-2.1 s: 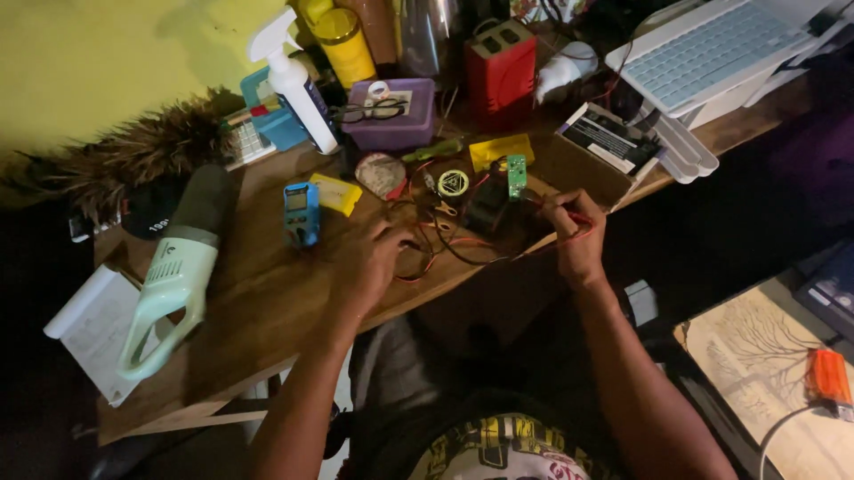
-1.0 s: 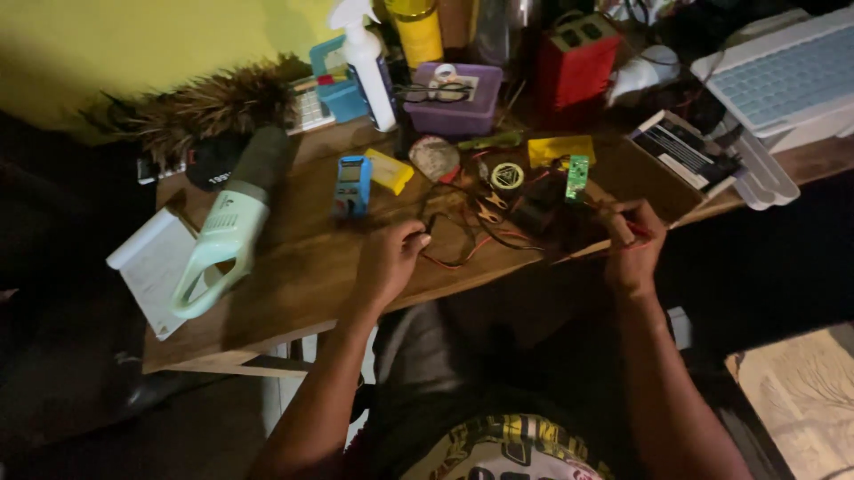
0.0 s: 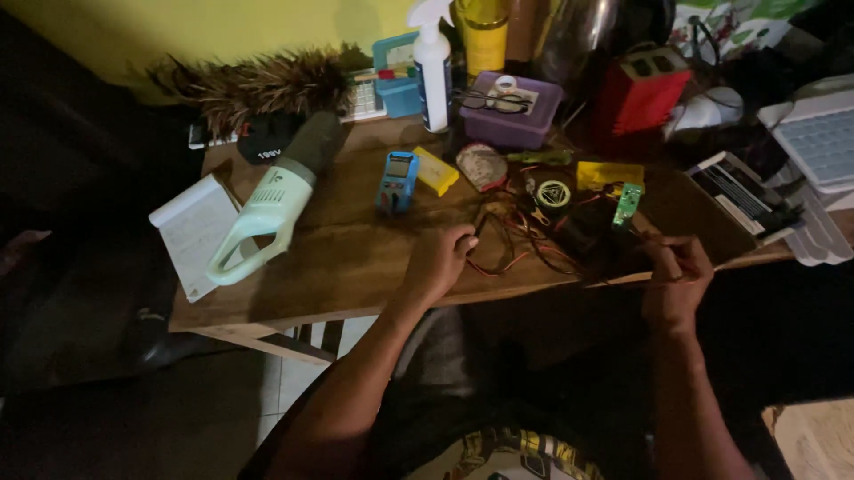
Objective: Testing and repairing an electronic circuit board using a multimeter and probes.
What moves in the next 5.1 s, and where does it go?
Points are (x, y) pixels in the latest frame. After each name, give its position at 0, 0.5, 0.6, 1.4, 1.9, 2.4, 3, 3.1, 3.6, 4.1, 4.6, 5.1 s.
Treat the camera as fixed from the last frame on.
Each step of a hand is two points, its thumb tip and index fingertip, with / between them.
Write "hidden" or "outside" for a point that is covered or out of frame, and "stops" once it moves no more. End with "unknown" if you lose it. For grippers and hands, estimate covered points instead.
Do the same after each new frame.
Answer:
red multimeter probe: (657, 251) (656, 241) (654, 243) (678, 243) (671, 234) (670, 239) stops
right hand: (659, 240)/(656, 243) (661, 241)/(655, 248) (660, 240)/(653, 250) (698, 247)/(687, 250) (681, 239)/(672, 247) (673, 239)/(672, 247) (671, 239)/(669, 248) (676, 242)/(671, 251) (672, 246)/(669, 253) (675, 238)/(673, 243) stops

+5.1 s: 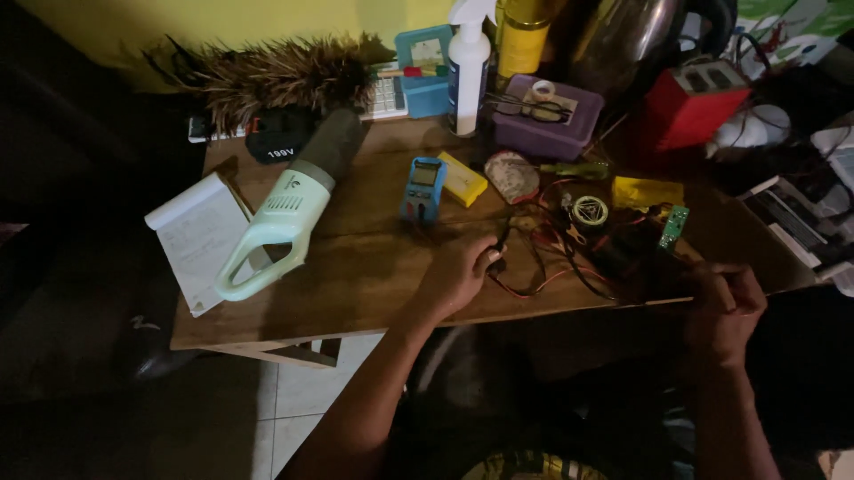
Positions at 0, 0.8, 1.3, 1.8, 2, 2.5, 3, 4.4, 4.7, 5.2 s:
right hand: (709, 269)/(706, 276) (703, 272)/(705, 273) (705, 276)/(704, 277) (702, 276)/(698, 276) (700, 275)/(697, 275) (695, 271)/(693, 271) (691, 268)/(694, 268) (693, 271)/(694, 271) (696, 272)/(692, 273) (703, 275)/(702, 274)

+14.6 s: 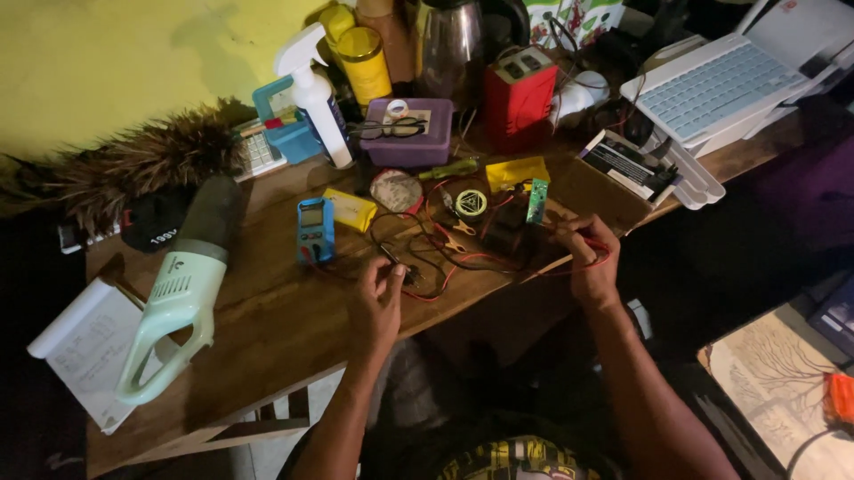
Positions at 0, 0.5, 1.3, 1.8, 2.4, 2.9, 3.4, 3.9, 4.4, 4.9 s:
red multimeter probe: (568, 233) (559, 234) (558, 238) (558, 238) (593, 229) (608, 219) (625, 189) (625, 200) (620, 190) (591, 174)
small green circuit board: (536, 200) (536, 200) (536, 200) (536, 200) (536, 200) (536, 200) (541, 191) (533, 193) (537, 175) (503, 167)
yellow plastic casing: (515, 173) (515, 173) (515, 173) (515, 173) (515, 173) (515, 173) (515, 173) (515, 173) (532, 178) (515, 184)
black box with red trim: (504, 228) (504, 228) (504, 228) (504, 228) (504, 228) (504, 228) (520, 220) (526, 230) (537, 220) (529, 213)
left hand: (400, 269)/(395, 264) (396, 268)/(390, 262) (398, 270)/(391, 266) (398, 269)/(394, 266) (385, 268)/(384, 259) (450, 245)/(456, 186) (557, 171)/(542, 153) (547, 201)/(551, 164) (543, 175)/(538, 162) (518, 171)/(510, 146)
right hand: (568, 232)/(568, 230) (566, 229)/(563, 230) (561, 230)/(562, 230) (561, 231)/(562, 232) (588, 226)/(583, 228) (560, 230)/(584, 214) (560, 206)/(589, 203) (569, 215)/(587, 205) (563, 212)/(579, 208) (536, 200)/(559, 195)

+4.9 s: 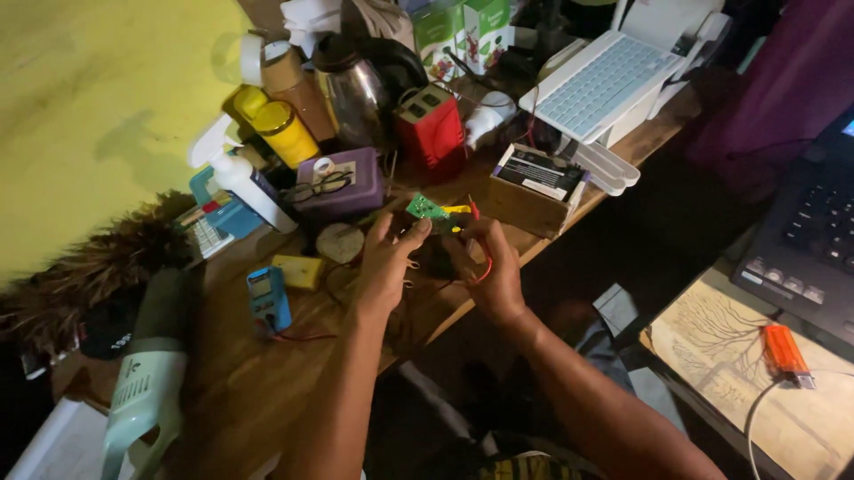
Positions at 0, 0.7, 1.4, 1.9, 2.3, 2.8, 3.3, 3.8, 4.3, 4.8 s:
red multimeter probe: (476, 217) (458, 239) (455, 248) (462, 216) (475, 208) (488, 195) stops
small green circuit board: (427, 209) (385, 225) (345, 216) (357, 208) (368, 208) (328, 197) (402, 181) (407, 187) (437, 189) (426, 189)
yellow plastic casing: (454, 216) (419, 226) (379, 224) (392, 226) (399, 229) (365, 218) (422, 207) (422, 220) (433, 228) (431, 228)
black box with red trim: (456, 251) (446, 262) (446, 281) (468, 223) stops
left hand: (424, 221)/(414, 198) (383, 235)/(373, 217) (346, 230)/(333, 210) (357, 224)/(345, 208) (369, 221)/(358, 207) (445, 206)/(438, 204) (391, 214)/(381, 230) (402, 187)/(392, 174) (428, 188)/(414, 160) (420, 186)/(407, 161)
right hand: (450, 242)/(468, 233) (431, 259)/(443, 233) (441, 279)/(442, 240) (463, 224)/(447, 206) (479, 219)/(470, 209) (527, 198)/(533, 199) outside (710, 60)/(711, 70) (678, 101)/(677, 110) (754, 129)/(752, 135)

